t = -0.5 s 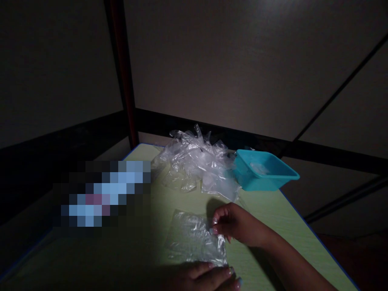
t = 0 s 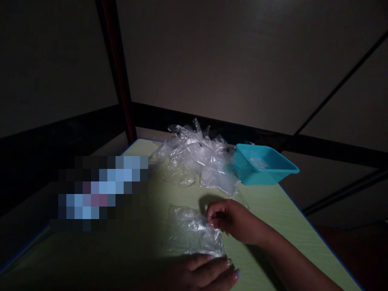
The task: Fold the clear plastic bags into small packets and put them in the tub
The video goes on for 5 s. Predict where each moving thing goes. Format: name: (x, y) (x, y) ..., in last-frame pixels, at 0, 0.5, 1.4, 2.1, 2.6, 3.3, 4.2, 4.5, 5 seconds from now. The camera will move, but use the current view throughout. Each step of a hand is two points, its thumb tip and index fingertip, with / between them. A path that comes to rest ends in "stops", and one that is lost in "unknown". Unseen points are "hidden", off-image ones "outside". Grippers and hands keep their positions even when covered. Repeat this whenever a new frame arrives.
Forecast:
clear plastic bag: (194, 232) (194, 232) (207, 218) (207, 218) (208, 217) (210, 218) (208, 211) stops
left hand: outside/(235, 284) outside/(234, 280) (200, 264)/(209, 251) (204, 279)/(197, 233) (218, 278)/(216, 225) (207, 275)/(208, 218) (197, 236)/(215, 224) (199, 247)/(216, 225) (201, 259)/(217, 223)
right hand: (208, 226)/(210, 228) (209, 215)/(213, 221) (218, 210)/(225, 214) (218, 212)/(224, 215) (217, 214)/(221, 217) (222, 210)/(222, 208) (218, 232)/(207, 212) (216, 230)/(215, 210) (223, 234)/(212, 213)

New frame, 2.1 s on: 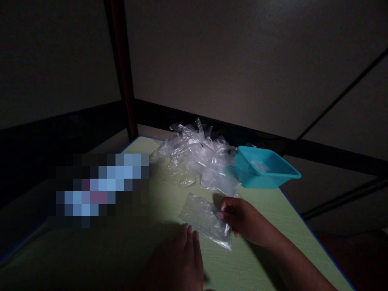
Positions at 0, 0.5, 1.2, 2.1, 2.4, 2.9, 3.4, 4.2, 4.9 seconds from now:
left hand: (201, 282)/(196, 235) (217, 283)/(216, 228) (205, 279)/(208, 220) (195, 238)/(214, 227) (197, 249)/(215, 228) (199, 262)/(217, 225) (196, 262)/(216, 226) (197, 257)/(216, 227) (194, 241)/(209, 213)
right hand: (218, 215)/(224, 217) (218, 217)/(221, 220) (223, 213)/(223, 211) (217, 235)/(207, 214) (216, 232)/(214, 212) (222, 237)/(212, 215) (233, 227)/(222, 201) (214, 248)/(223, 205) (228, 237)/(226, 203)

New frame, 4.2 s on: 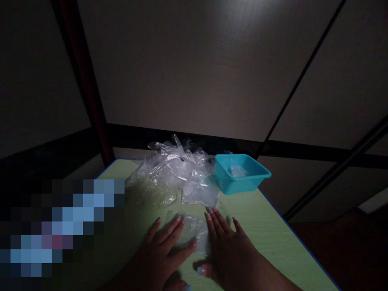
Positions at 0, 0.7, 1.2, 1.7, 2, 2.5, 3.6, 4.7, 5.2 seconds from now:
left hand: (181, 285)/(198, 245) (176, 267)/(190, 231) (177, 267)/(189, 230) (178, 274)/(196, 241) (178, 276)/(197, 247) (186, 279)/(197, 250) (179, 273)/(193, 236) (183, 275)/(196, 241) (183, 275)/(197, 241)
right hand: (197, 269)/(205, 218) (210, 252)/(207, 216) (201, 251)/(198, 216) (207, 241)/(194, 213) (201, 254)/(199, 211) (198, 251)/(202, 211) (202, 249)/(194, 216) (207, 250)/(199, 215) (205, 246)/(200, 209)

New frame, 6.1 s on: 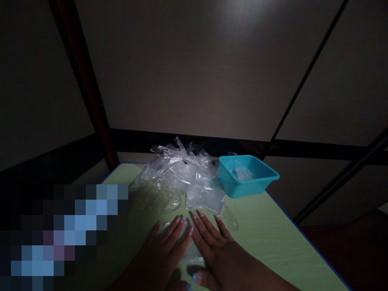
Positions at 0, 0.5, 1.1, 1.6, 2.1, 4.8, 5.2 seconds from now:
clear plastic bag: (192, 244) (192, 240) (193, 240) (194, 241) (195, 240) (199, 248) (197, 250)
left hand: (188, 282)/(193, 232) (172, 240)/(180, 230) (173, 248)/(178, 223) outside/(204, 260) outside/(203, 257) unknown
right hand: (194, 280)/(189, 230) (211, 231)/(202, 220) (213, 259)/(202, 220) (217, 221)/(220, 223) (221, 206)/(220, 203) (208, 213)/(216, 223) (210, 215)/(211, 219)

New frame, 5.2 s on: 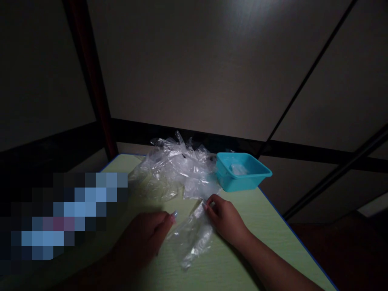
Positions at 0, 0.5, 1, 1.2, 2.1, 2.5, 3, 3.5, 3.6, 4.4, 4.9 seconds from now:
left hand: (177, 213)/(172, 234) (180, 264)/(195, 233) (182, 287)/(196, 265) (181, 290)/(194, 270) outside/(202, 251) outside/(202, 252) outside/(202, 244) (186, 287)/(202, 239) outside/(203, 240) outside/(206, 240) outside/(202, 247)
right hand: (206, 206)/(207, 209) (208, 221)/(206, 209) (196, 244)/(203, 218) (194, 244)/(195, 207) (208, 216)/(214, 216) (206, 214)/(209, 210) (208, 216)/(212, 219) stops

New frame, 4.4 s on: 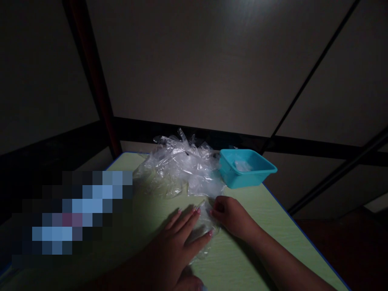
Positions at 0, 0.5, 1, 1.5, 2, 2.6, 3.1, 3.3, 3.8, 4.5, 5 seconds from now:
clear plastic bag: (203, 228) (203, 229) (203, 228) (203, 226) (204, 226) (203, 227) (202, 232) (202, 229) (202, 228) (196, 233) (193, 232)
left hand: outside/(212, 235) (195, 290)/(208, 242) (199, 281)/(208, 235) (194, 281)/(204, 241) (189, 284)/(203, 240) (189, 276)/(202, 240) (192, 270)/(202, 239) (193, 272)/(202, 239) (193, 276)/(204, 240) (196, 281)/(202, 244) (194, 280)/(201, 247)
right hand: (214, 212)/(216, 214) (213, 211)/(216, 214) (213, 212)/(216, 214) (213, 212)/(216, 214) (213, 211)/(216, 213) (209, 210)/(215, 215) (203, 219)/(210, 222) (204, 215)/(212, 220) (203, 212)/(213, 216) (199, 221)/(200, 233) (203, 235)/(193, 204)

